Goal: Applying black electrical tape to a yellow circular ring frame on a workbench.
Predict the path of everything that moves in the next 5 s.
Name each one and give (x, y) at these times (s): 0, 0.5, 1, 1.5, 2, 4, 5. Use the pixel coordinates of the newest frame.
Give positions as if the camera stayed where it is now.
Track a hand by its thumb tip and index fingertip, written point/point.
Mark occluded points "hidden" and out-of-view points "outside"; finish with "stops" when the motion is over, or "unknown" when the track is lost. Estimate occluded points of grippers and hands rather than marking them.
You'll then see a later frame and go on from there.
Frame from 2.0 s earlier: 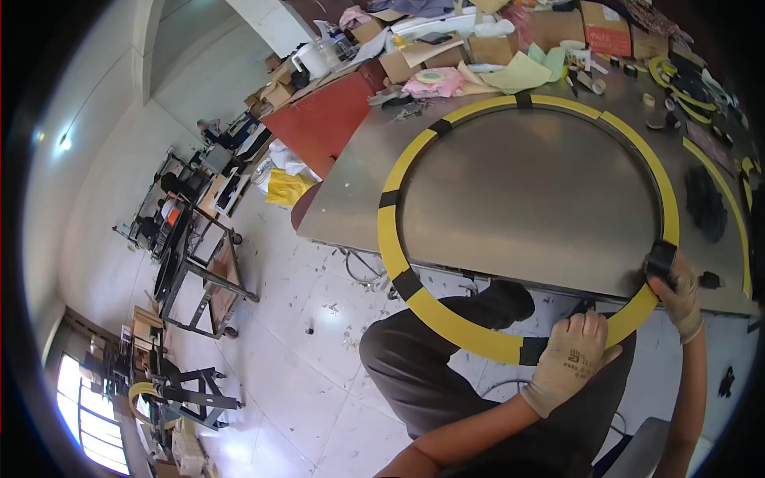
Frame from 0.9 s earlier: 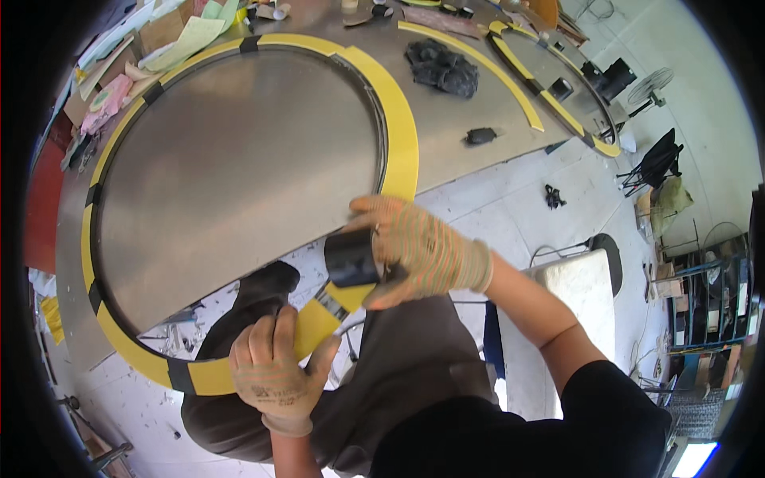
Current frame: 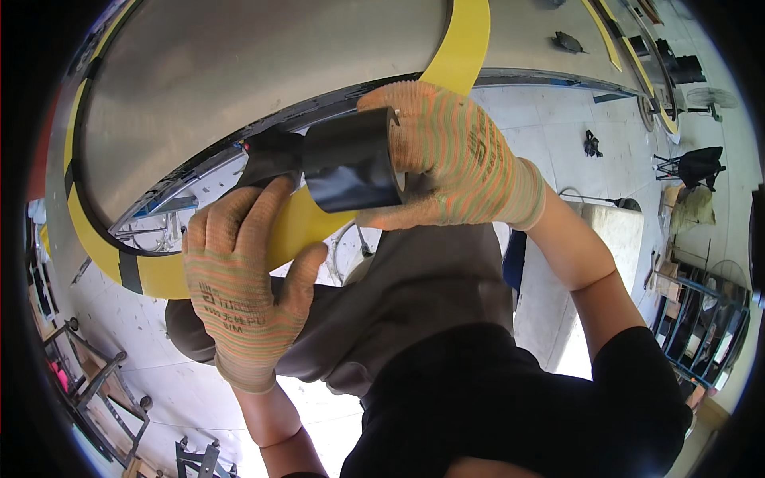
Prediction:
yellow ring frame: (269, 108) (272, 98) (312, 52) (312, 52) (312, 52) (337, 61) (299, 99)
black tape roll: (353, 160) (350, 153) (413, 249) (430, 304) (406, 317) (339, 253) (342, 224)
left hand: (334, 244)/(286, 183) (336, 225)/(296, 172) (354, 264)/(251, 178) (444, 371)/(423, 355) (415, 343)/(359, 344) (423, 222)/(331, 180) (377, 252)/(300, 198)
right hand: (367, 219)/(370, 162) (375, 218)/(385, 164) (435, 314)/(405, 240) (439, 337)/(439, 306) (419, 340)/(400, 301) (392, 246)/(356, 244) (372, 274)/(349, 244)

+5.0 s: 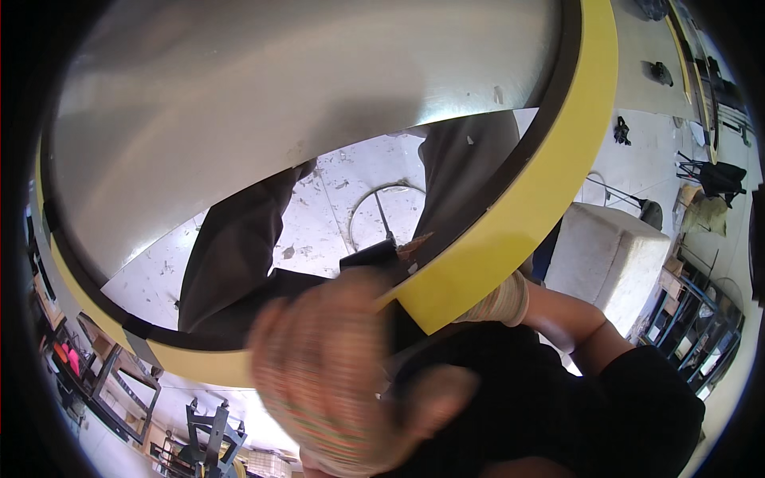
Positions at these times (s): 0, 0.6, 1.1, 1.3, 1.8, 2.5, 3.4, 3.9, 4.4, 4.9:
yellow ring frame: (317, 149) (310, 155) (317, 152) (319, 156) (328, 142) (319, 153) (327, 144) (341, 144) (318, 147) (314, 149)
black tape roll: (371, 261) (374, 257) (368, 258) (367, 257) (361, 256) (360, 253) (354, 253) (356, 254) (349, 235) (342, 225)
left hand: (428, 370)/(331, 285) (295, 334)/(282, 321) (202, 280)/(183, 267) (283, 337)/(276, 305) (293, 338)/(276, 319) (290, 345)/(269, 321) (243, 319)/(257, 316) (271, 334)/(228, 241) (402, 342)/(329, 281) (411, 303)/(360, 268)
right hand: (404, 318)/(379, 287) (402, 300)/(383, 272) (392, 314)/(374, 268) (392, 315)/(376, 268) (394, 299)/(373, 273) (391, 306)/(372, 279) (388, 305)/(363, 286) (385, 308)/(368, 272) (382, 287)/(365, 244) (389, 263)/(358, 222)

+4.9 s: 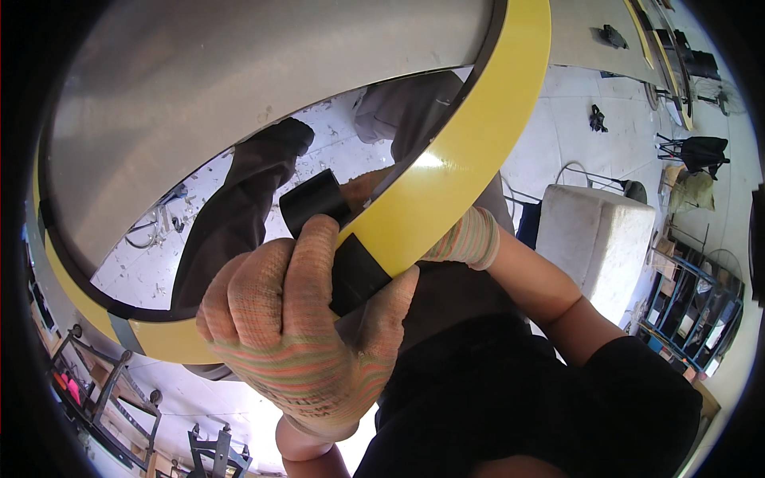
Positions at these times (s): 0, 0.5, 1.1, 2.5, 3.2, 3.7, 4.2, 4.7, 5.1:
yellow ring frame: (285, 129) (269, 130) (267, 148) (257, 149) (262, 96) (237, 42) (236, 69) (239, 80) (237, 72)
black tape roll: (314, 204) (306, 191) (281, 237) (283, 227) (319, 289) (335, 253) (313, 244) (312, 246) (287, 221)
black-handled knife: (612, 37) (612, 37) (612, 37) (612, 37) (600, 32) (592, 30) (543, 260) (368, 285) (506, 224)
left hand: (385, 271)/(325, 224) (298, 356)/(294, 257) (249, 353)/(260, 265) (258, 331)/(271, 258) (333, 303)/(287, 226) (339, 259)/(301, 217) (351, 232)/(307, 199) (346, 236)/(318, 220) (316, 229)/(290, 211)
right hand: (363, 241)/(330, 200) (358, 236)/(327, 187) (393, 254)/(327, 192) (506, 372)/(421, 306) (352, 301)/(335, 278) (594, 16)/(605, 20) (573, 289)/(541, 241) (380, 299)/(379, 304) (507, 208)/(497, 178)

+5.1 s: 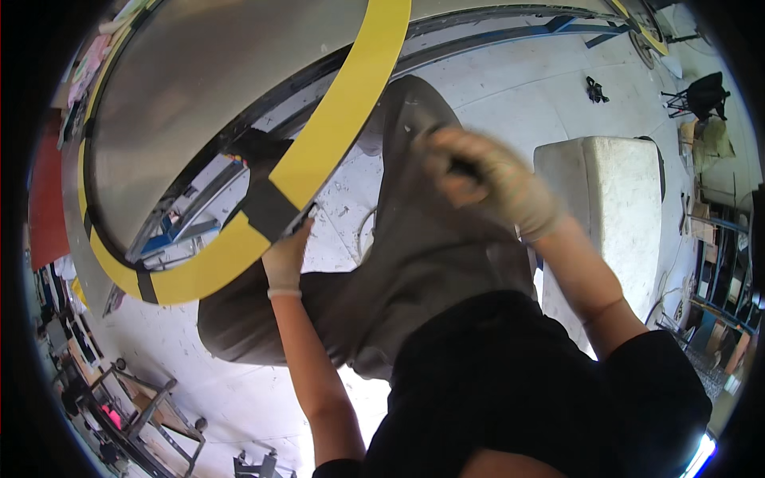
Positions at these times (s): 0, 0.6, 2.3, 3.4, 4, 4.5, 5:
yellow ring frame: (237, 108) (239, 117) (244, 95) (252, 101) (239, 60) (253, 27) (257, 24)
black tape roll: (293, 219) (309, 240) (298, 52) (302, 47) outside outside outside
black-handled knife: (457, 166) hidden hidden hidden hidden outside outside
left hand: (318, 223)/(295, 211) (345, 244)/(290, 202) (320, 208)/(256, 160) (247, 265)/(192, 212) (374, 102)/(314, 69) (417, 42)/(360, 27) outside/(362, 2)
right hand: (444, 147)/(429, 126) (491, 97)/(474, 83) (332, 120)/(308, 56) (344, 101)/(308, 37) outside outside outside

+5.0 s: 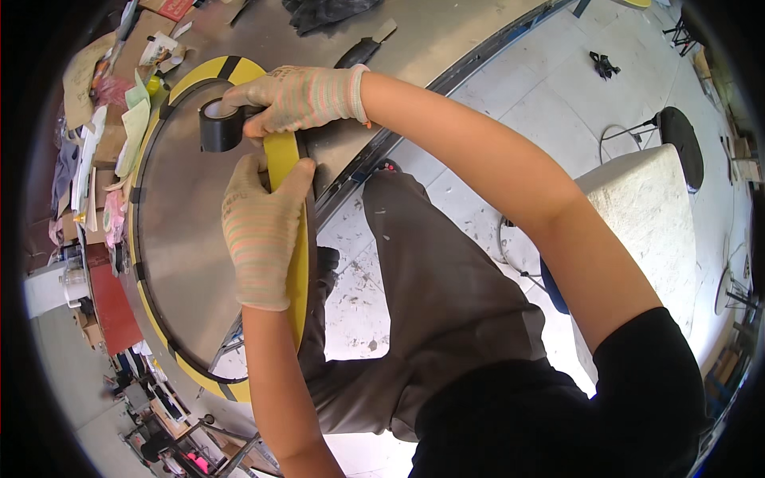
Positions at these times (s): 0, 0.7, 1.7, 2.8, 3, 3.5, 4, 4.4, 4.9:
yellow ring frame: (218, 227) (225, 252) (230, 289) (230, 289) (230, 289) (230, 289) (230, 289) (246, 306) (245, 311)
black tape roll: (221, 125) (228, 111) (297, 401) (327, 406) (326, 388) (341, 370) (352, 362) (296, 317) (261, 331)
left hand: (308, 162)/(281, 171) (305, 313)/(266, 286) (316, 462)/(259, 403) (298, 394)/(283, 400) (293, 361)/(276, 369) (271, 341)/(257, 333) (270, 426)/(281, 407) (253, 388)/(255, 359) (257, 380)/(259, 353)
right hand: (250, 137)/(223, 120) (257, 127)/(236, 104) (337, 434)/(304, 420) (359, 434)/(334, 406) (344, 417)/(351, 384) (337, 398)/(357, 365) (340, 386)/(358, 359) (321, 338)/(302, 311) (360, 338)/(361, 334)

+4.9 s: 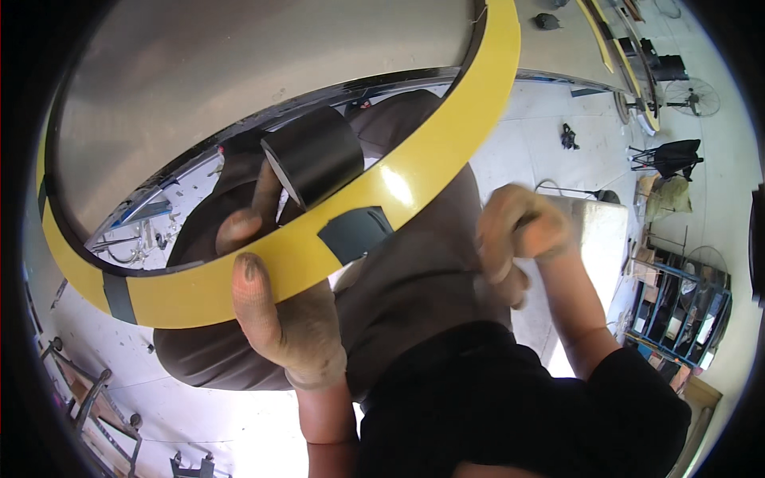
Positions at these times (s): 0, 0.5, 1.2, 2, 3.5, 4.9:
yellow ring frame: (269, 119) (267, 107) (275, 96) (270, 28) (265, 75) (326, 33)
black tape roll: (313, 157) (429, 310) (315, 145) (327, 227) (318, 210) (415, 244)
black-handled knife: (547, 20) (547, 20) (547, 20) (547, 20) (373, 241) hidden
left hand: (239, 267)/(255, 209) (257, 243)/(252, 194) (257, 255)/(250, 203) (343, 235)/(295, 186) (336, 211)/(307, 174) (444, 271)/(393, 190)
right hand: (502, 219)/(448, 226) (461, 340)/(429, 324) (486, 153)/(428, 161) (478, 220)/(443, 200) (380, 259)/(373, 270) (448, 285)/(419, 243)

